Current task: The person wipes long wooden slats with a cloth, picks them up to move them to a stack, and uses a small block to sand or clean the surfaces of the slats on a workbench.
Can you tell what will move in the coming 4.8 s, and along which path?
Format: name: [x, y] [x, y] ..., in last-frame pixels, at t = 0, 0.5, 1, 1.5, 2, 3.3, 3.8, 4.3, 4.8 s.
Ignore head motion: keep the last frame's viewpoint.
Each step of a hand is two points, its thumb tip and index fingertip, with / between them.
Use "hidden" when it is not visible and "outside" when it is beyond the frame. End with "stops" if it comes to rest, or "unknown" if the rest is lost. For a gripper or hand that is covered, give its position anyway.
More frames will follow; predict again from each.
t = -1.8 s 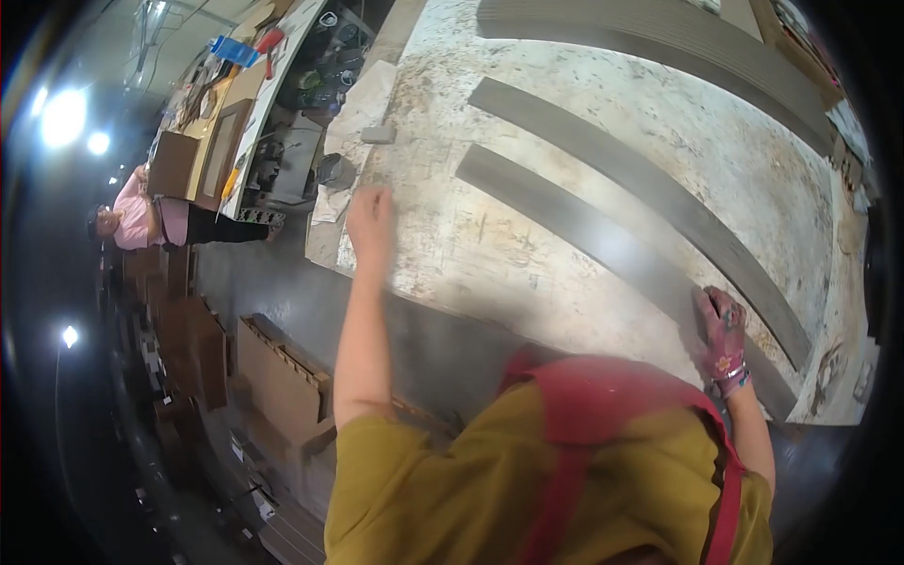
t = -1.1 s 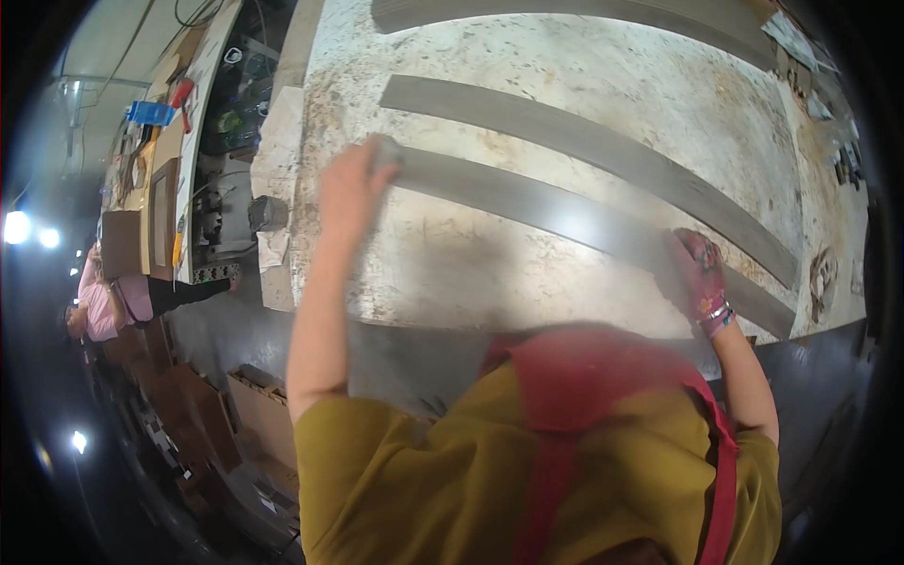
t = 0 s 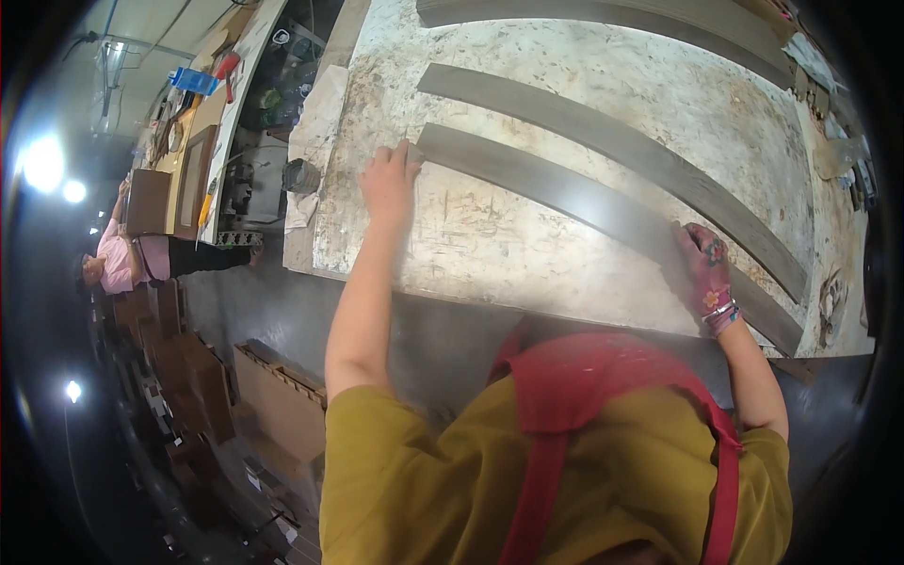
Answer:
small grey sanding block: [412, 153] [368, 137] [664, 154] [595, 128] [549, 101] [532, 119] [775, 257] [786, 259] [677, 219]
left hand: [422, 168]/[412, 148] [373, 148]/[361, 128] [657, 180]/[663, 157] [595, 147]/[591, 127] [556, 131]/[546, 109] [527, 119]/[511, 100] [753, 264]/[753, 246] [762, 263]/[766, 242] [757, 286]/[759, 255]

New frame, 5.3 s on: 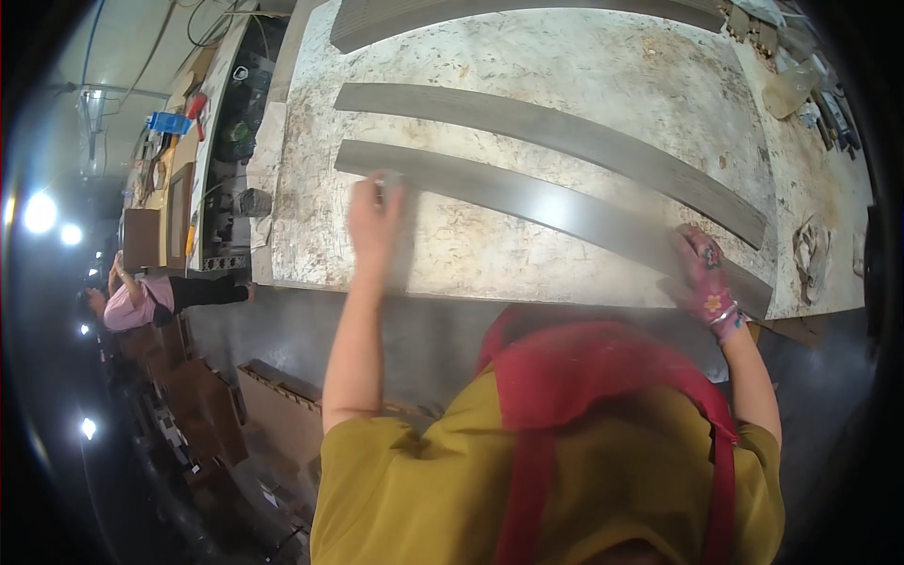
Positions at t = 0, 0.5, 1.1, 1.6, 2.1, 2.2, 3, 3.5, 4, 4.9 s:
small grey sanding block: [387, 184] [343, 185] [308, 187] [301, 189] [293, 191] stops
stained white cloth: [809, 257] [809, 257] [809, 257] [809, 253] [796, 159] [652, 114] [364, 129] [313, 113] [327, 118] [445, 73]
long grey wooden slat: [572, 212] [572, 212] [572, 212] [552, 207] [532, 204] stops
left hand: [399, 191]/[381, 176] [598, 251]/[598, 224] [318, 187]/[306, 175] [347, 181]/[342, 160] [484, 128]/[463, 78] [584, 150]/[559, 86] [409, 174]/[401, 152] [348, 130]/[339, 109] [359, 146]/[352, 134] [493, 112]/[488, 92]
right hand: [667, 283]/[676, 234] [665, 276]/[677, 230] [665, 277]/[681, 228] [810, 257]/[824, 249] [820, 203]/[825, 186] [692, 172]/[691, 137] [600, 236]/[588, 195] [599, 232]/[587, 193] [597, 229]/[587, 192] [643, 176]/[643, 137]

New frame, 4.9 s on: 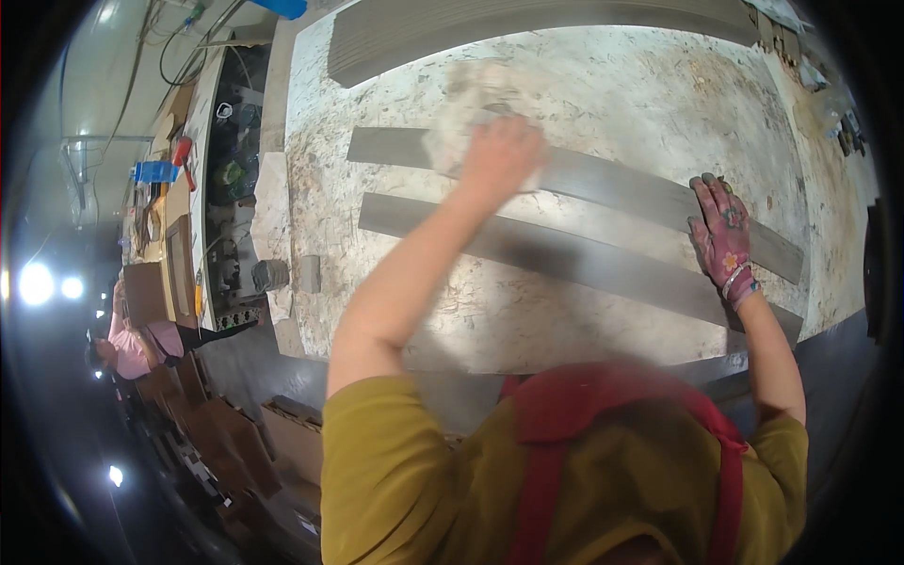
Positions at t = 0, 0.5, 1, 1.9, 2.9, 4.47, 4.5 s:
stained white cloth: [484, 116] [328, 138] [403, 116] [328, 135] [313, 164] stops
left hand: [541, 159]/[534, 134] [356, 120]/[344, 110] [449, 145]/[439, 123] [360, 153]/[349, 143] [354, 220]/[339, 205] [341, 228]/[329, 207] [358, 218]/[345, 196]
right hand: [699, 223]/[699, 182] [699, 223]/[701, 184] [701, 223]/[701, 183] [703, 222]/[703, 181] [700, 220]/[701, 181] [687, 235]/[695, 186] [684, 236]/[692, 186]

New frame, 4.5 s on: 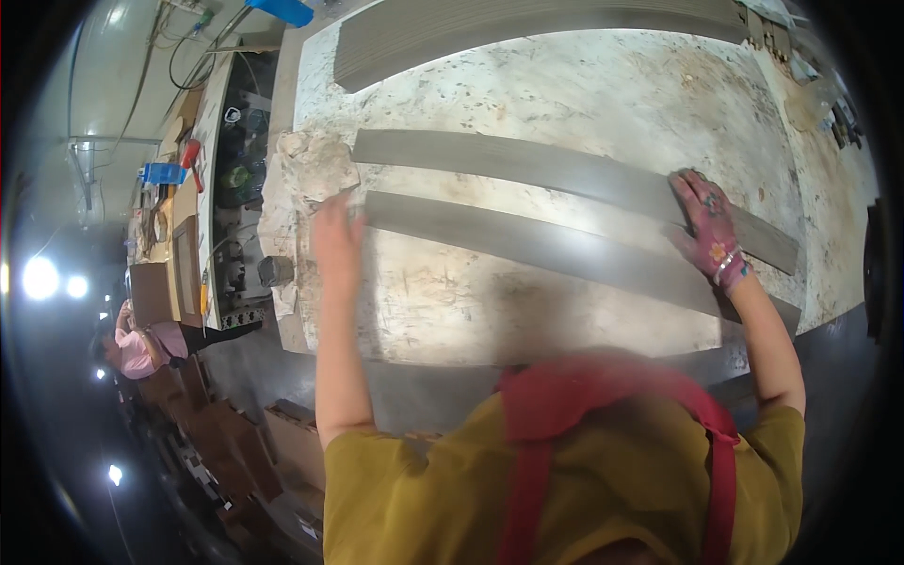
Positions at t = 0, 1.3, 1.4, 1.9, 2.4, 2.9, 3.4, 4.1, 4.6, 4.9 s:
long grey wooden slat: [586, 256] [588, 253] [596, 254] [626, 279] [566, 320] [479, 413] [453, 500] [392, 498] [400, 552] [421, 559]
long grey wooden slat: [586, 175] [589, 238] [596, 240] [623, 267] [561, 301] [480, 390] [450, 483] [396, 491] [400, 551] [421, 559]
left hand: [357, 218]/[345, 197] [549, 275]/[563, 219] [553, 276]/[568, 222] [529, 295]/[531, 247] [518, 356]/[507, 314] [456, 462]/[434, 434] [460, 542]/[449, 522] [418, 528]/[418, 528] outside outside
right hand: [673, 228]/[679, 179] [670, 300]/[679, 249] [673, 299]/[682, 248] [647, 320]/[654, 262] [685, 339]/[687, 290] [570, 393]/[538, 353] [434, 490]/[410, 466] [341, 494]/[343, 499] [305, 539]/[293, 541] [305, 538]/[316, 534]

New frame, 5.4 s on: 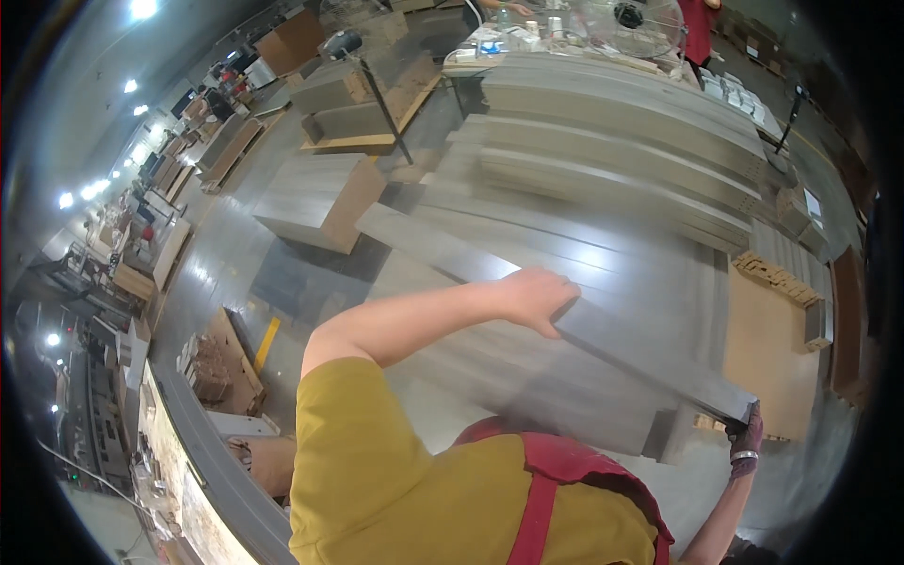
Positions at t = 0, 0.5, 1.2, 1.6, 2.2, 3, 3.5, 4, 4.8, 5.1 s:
long grey wooden slat: [576, 325] [601, 300] [621, 176] [626, 167] [633, 161] [604, 155] [614, 154] [626, 158] hidden hidden
long grey wooden slat: [579, 315] [608, 287] [619, 162] [632, 153] [635, 150] [603, 144] [614, 142] [629, 149] stops
left hand: [551, 335]/[570, 296] [584, 296]/[601, 263] [589, 169]/[600, 146] [584, 154]/[600, 133] [602, 144]/[610, 127] [471, 123]/[469, 122] [472, 114]/[468, 119] [446, 121]/[445, 129] [458, 160]/[457, 165] [459, 164]/[453, 167]
right hand: [760, 400]/[745, 403] [757, 383]/[751, 383] [781, 249]/[774, 253] [749, 233]/[760, 221] [768, 227]/[772, 218] [777, 217]/[775, 221] [769, 233]/[774, 220] [754, 197]/[756, 209] [740, 232]/[739, 237] [741, 237]/[738, 240]

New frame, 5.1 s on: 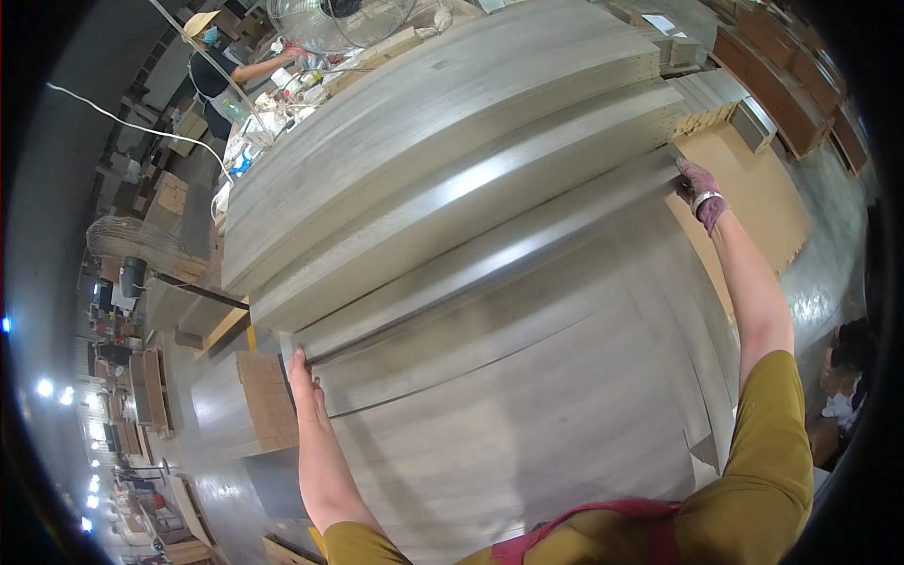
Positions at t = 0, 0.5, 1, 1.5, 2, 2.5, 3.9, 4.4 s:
bunch of grey wooden slats: [494, 263] [496, 249] [433, 164] [414, 164] [415, 158] [434, 151] [462, 142] [423, 161]
left hand: [298, 350]/[298, 349] [255, 365]/[262, 357] [228, 304]/[237, 302] [215, 316]/[221, 307] [224, 304]/[237, 299] [227, 277]/[230, 278] [216, 313]/[223, 297] [219, 306]/[225, 292]
right hand: [679, 158]/[674, 160] [740, 144]/[734, 146] [686, 59]/[682, 67] [697, 63]/[685, 65] [699, 63]/[695, 62] [711, 64]/[701, 62] [689, 82]/[685, 77] [702, 84]/[692, 78]

